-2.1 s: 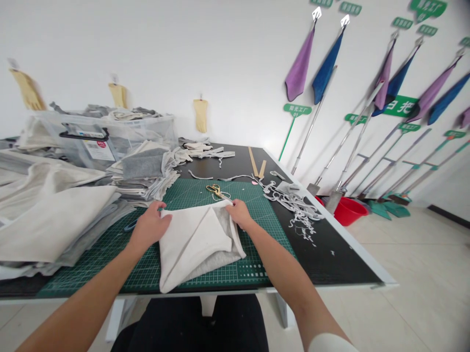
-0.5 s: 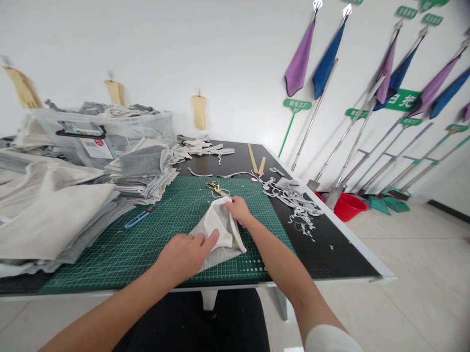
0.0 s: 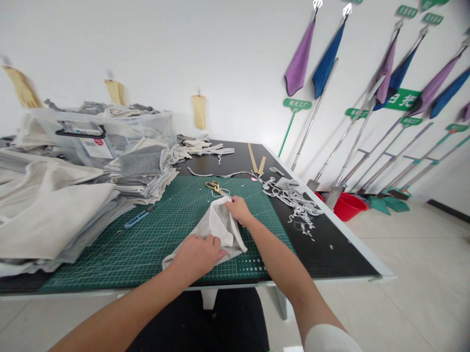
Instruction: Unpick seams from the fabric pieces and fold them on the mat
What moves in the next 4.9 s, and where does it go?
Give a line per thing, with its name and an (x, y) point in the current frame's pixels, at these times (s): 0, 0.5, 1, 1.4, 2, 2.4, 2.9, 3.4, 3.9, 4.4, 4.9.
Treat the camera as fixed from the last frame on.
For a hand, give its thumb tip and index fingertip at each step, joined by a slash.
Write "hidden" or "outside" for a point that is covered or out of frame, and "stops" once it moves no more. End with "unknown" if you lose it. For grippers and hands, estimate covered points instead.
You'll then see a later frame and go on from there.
light grey fabric panel with white edges: (213, 233) (214, 231) (206, 238) (199, 235) (195, 237) (194, 222) (197, 209) (198, 249) (194, 215) (198, 221) (201, 255)
left hand: (224, 251)/(213, 248) (212, 241)/(213, 242) (186, 216)/(184, 224) (167, 220)/(166, 220) (163, 225)/(166, 223) (163, 209)/(166, 211) (153, 214)/(158, 213) (145, 255)/(150, 252) (153, 207)/(154, 207) (154, 219)/(158, 216) (143, 279)/(163, 273)
right hand: (228, 204)/(228, 206) (227, 204)/(228, 206) (228, 203)/(227, 204) (229, 202)/(228, 203) (229, 204)/(228, 203) (227, 196)/(227, 194) (247, 212)/(244, 211) (250, 265)/(246, 269) (240, 217)/(233, 216) (243, 227)/(236, 228) (249, 275)/(251, 274)

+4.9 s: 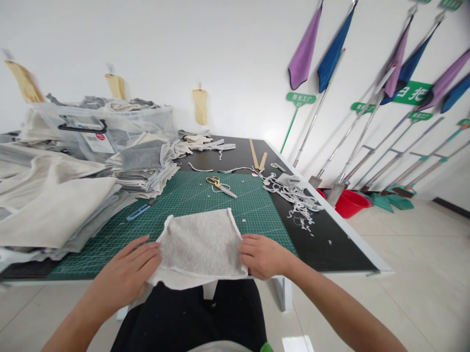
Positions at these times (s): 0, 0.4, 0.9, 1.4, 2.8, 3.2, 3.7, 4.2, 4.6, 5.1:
light grey fabric panel with white edges: (200, 247) (195, 248) (194, 233) (198, 226) (206, 227) (207, 229) (207, 230) (203, 235) (203, 234) (200, 238)
left hand: (145, 269)/(163, 263) (161, 281)/(172, 275) (181, 272)/(191, 262) (201, 261)/(209, 249) (218, 274)/(222, 270) (180, 255)/(185, 251) (173, 258)/(175, 262) (179, 272)/(183, 264) (171, 274)/(181, 263) (173, 280)/(183, 272)
right hand: (247, 267)/(248, 267) (220, 246)/(231, 237) (211, 217)/(213, 213) (214, 245)/(208, 232) (224, 278)/(219, 260) (228, 268)/(225, 268) (236, 262)/(233, 264) (238, 263)/(233, 264) (237, 262)/(232, 263) (232, 280)/(230, 268)

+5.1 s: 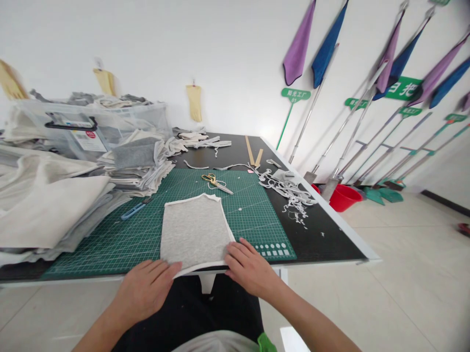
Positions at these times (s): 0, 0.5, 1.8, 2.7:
light grey fabric panel with white edges: (195, 234) (197, 238) (201, 218) (196, 214)
left hand: (169, 275)/(179, 266) (164, 290)/(179, 273) (177, 208)/(175, 203) (180, 217)/(181, 209)
right hand: (228, 273)/(226, 262) (238, 275)/(228, 266) (225, 200)/(222, 200) (212, 205)/(211, 197)

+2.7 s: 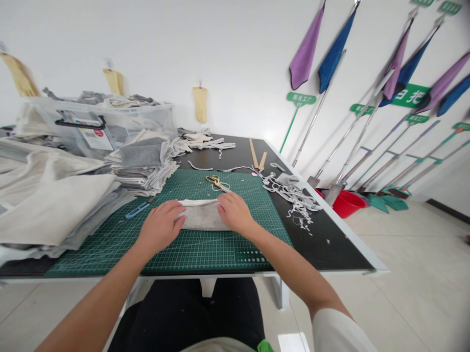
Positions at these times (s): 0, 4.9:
right hand: (218, 207)/(216, 199) (199, 227)/(199, 223)

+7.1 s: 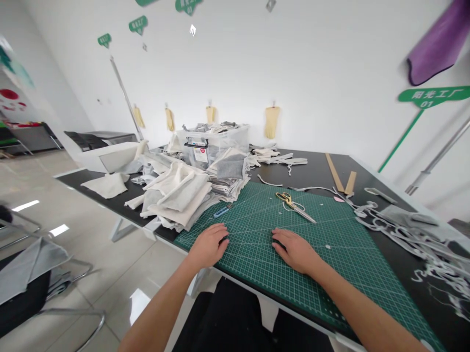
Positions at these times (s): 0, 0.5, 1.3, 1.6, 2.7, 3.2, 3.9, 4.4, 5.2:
left hand: (227, 241)/(232, 236) (227, 242)/(232, 236) (261, 247)/(265, 244) (274, 235)/(277, 231) (265, 220)/(269, 218) (264, 221)/(269, 217) (263, 220)/(268, 215) stops
right hand: (275, 245)/(271, 239) (276, 245)/(270, 240) (274, 245)/(271, 232) (278, 240)/(274, 229) (289, 221)/(287, 217) (296, 212)/(301, 210) (264, 189)/(266, 189) (251, 184)/(253, 185) (249, 183)/(250, 181)

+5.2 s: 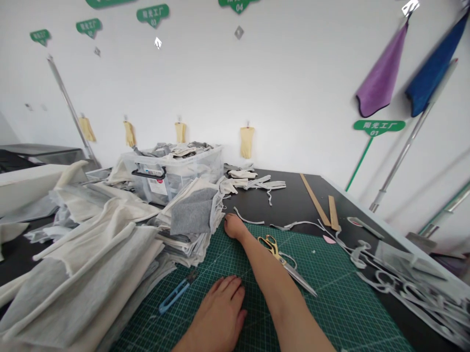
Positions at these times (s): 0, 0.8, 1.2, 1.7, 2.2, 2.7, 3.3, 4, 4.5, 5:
long pale grey fabric scrap: (227, 186) (227, 186) (227, 186) (227, 186) (227, 186) (225, 186) (237, 172) (233, 252) (263, 293) outside
short white fabric strip: hidden hidden hidden hidden hidden hidden hidden (176, 238) (195, 286) (233, 321)
left hand: (243, 313)/(249, 291) (245, 314)/(247, 289) (247, 311)/(246, 286) (236, 290)/(244, 285) (238, 287)/(243, 283) (246, 308)/(247, 283) (244, 309)/(250, 289) (226, 284)/(224, 281) (192, 270)/(202, 262) (237, 300)/(249, 287)
right hand: (222, 224)/(223, 221) (222, 213)/(224, 209) (224, 206)/(225, 202) (221, 203)/(219, 197) (221, 205)/(217, 198) (228, 189)/(227, 186) (245, 155)/(243, 165) (228, 228)/(227, 239) (245, 255)/(248, 243) (225, 332)/(222, 330)

